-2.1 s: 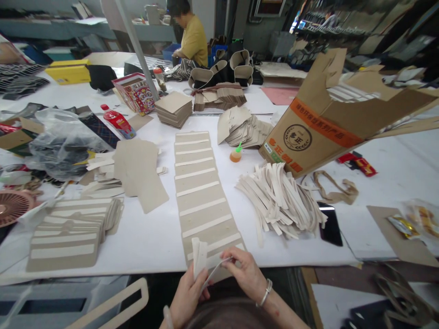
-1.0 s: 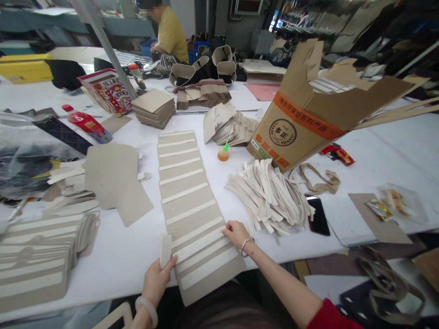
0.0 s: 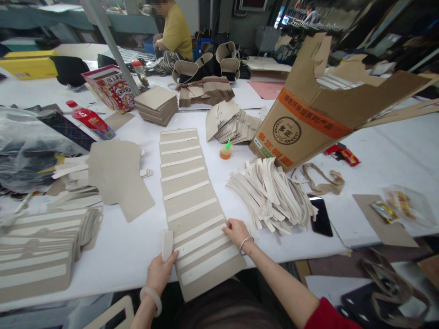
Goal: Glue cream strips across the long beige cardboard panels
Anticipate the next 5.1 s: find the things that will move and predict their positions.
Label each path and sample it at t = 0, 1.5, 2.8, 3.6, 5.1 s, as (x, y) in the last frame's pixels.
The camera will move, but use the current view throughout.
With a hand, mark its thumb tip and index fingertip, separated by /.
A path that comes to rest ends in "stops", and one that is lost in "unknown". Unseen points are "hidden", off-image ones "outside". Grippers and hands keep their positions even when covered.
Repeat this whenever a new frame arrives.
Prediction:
bundle of cream strips: (167, 245) (165, 246) (166, 246) (166, 246) (166, 261)
left hand: (176, 251)/(173, 265) (174, 251)/(173, 260) (173, 251)/(174, 256) (173, 253)/(174, 258) (174, 264)/(174, 274)

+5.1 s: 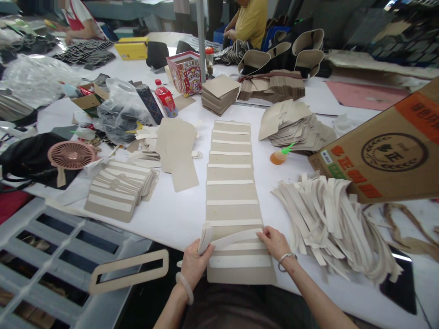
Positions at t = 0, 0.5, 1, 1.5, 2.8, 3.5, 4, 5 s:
bundle of cream strips: (205, 239) (205, 228) (205, 227) (205, 227) (210, 225) (209, 224) (210, 236) (210, 211)
cream strip: hidden hidden hidden hidden hidden hidden (222, 240) (237, 222)
left hand: (213, 245)/(209, 253) (210, 235)/(208, 239) (209, 234)/(206, 237) (209, 234)/(206, 237) (213, 234)/(209, 236) (215, 233)/(213, 238) (219, 250)/(219, 252) (220, 223)/(215, 227)
right hand: (260, 233)/(265, 240) (260, 232)/(265, 240) (260, 232)/(265, 240) (260, 233)/(265, 240) (261, 234)/(261, 234) (253, 226)/(252, 223) (226, 242)/(226, 243) (259, 217)/(263, 222)

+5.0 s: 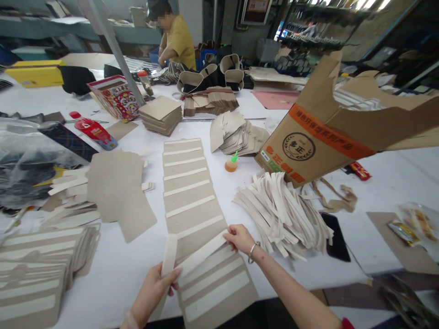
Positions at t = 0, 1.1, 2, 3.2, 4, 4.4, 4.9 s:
bundle of cream strips: (169, 256) (166, 244) (168, 242) (168, 242) (172, 240) (173, 239) (190, 241)
cream strip: (203, 253) (199, 241) (200, 240) (200, 239) (200, 240) (200, 240) (202, 235)
left hand: (182, 268)/(179, 273) (177, 249)/(173, 261) (174, 251)/(172, 257) (174, 249)/(171, 255) (176, 249)/(173, 252) (180, 248)/(174, 251) (198, 248)/(202, 246)
right hand: (224, 235)/(229, 240) (224, 228)/(225, 232) (223, 228)/(226, 233) (222, 228)/(226, 233) (225, 228)/(222, 228) (221, 229)/(223, 227) (197, 244)/(191, 225)

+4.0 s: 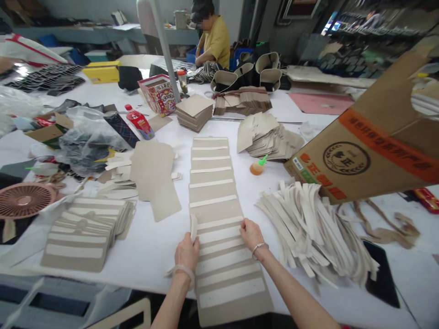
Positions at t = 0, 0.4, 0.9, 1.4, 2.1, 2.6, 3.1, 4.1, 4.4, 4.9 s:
bundle of cream strips: (193, 228) (194, 228) (214, 233) (208, 229) (201, 227) (193, 228) (186, 210) (188, 206) stops
cream strip: hidden hidden hidden hidden (210, 226) (209, 241) (216, 215) (215, 209) stops
left hand: (197, 238)/(193, 240) (200, 237)/(195, 239) (221, 241)/(224, 241) (209, 240)/(212, 237) (209, 235)/(212, 229) (203, 236)/(204, 247) (197, 216)/(193, 226) (196, 212)/(191, 222) stops
right hand: (244, 229)/(242, 229) (240, 229)/(242, 228) (220, 238)/(217, 218) (208, 236)/(215, 220) (209, 227)/(212, 220) (217, 236)/(219, 243) (237, 209)/(241, 215) (235, 205)/(238, 210) stops

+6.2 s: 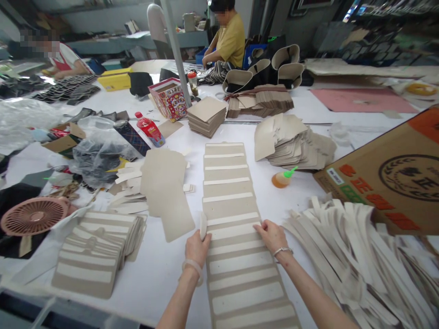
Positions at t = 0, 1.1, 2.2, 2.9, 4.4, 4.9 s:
bundle of cream strips: (203, 226) (206, 229) (224, 231) (200, 208) (202, 202) (202, 202)
cream strip: hidden hidden (229, 228) (229, 214) (229, 207) (229, 207)
left hand: (208, 234)/(205, 238) (212, 238)/(214, 238) (231, 241)/(234, 248) (210, 216)/(204, 224) (207, 210)/(205, 216) (207, 209)/(205, 214)
right hand: (257, 225)/(263, 232) (251, 231)/(249, 228) (229, 234)/(235, 225) (250, 207)/(256, 209) (251, 203)/(254, 205) (250, 203)/(253, 206)

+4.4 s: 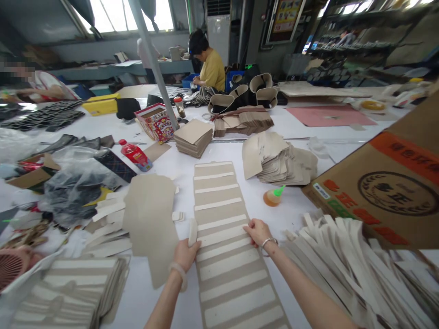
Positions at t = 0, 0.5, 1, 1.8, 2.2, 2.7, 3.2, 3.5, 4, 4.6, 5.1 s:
bundle of cream strips: (193, 232) (192, 232) (191, 233) (193, 232) (196, 231) (199, 231) (207, 240) (210, 241) (210, 243) (195, 231) (191, 211)
cream strip: hidden hidden hidden hidden hidden hidden hidden hidden (219, 242) (222, 233) (219, 214)
left hand: (198, 242)/(197, 250) (198, 241)/(196, 246) (197, 240)/(196, 244) (198, 240)/(195, 244) (200, 240)/(197, 243) (203, 239)/(204, 242) (221, 249)/(221, 242) (216, 249)/(224, 253) (211, 245)/(226, 255) (207, 246)/(200, 250) (198, 217)/(195, 225)
right hand: (245, 227)/(247, 230) (244, 227)/(247, 231) (244, 227)/(248, 231) (244, 227)/(248, 230) (244, 227)/(246, 228) (229, 227)/(228, 220) (214, 240)/(216, 226) (216, 239)/(217, 226) (222, 241)/(228, 236) (241, 215)/(247, 219) (242, 209)/(244, 213)

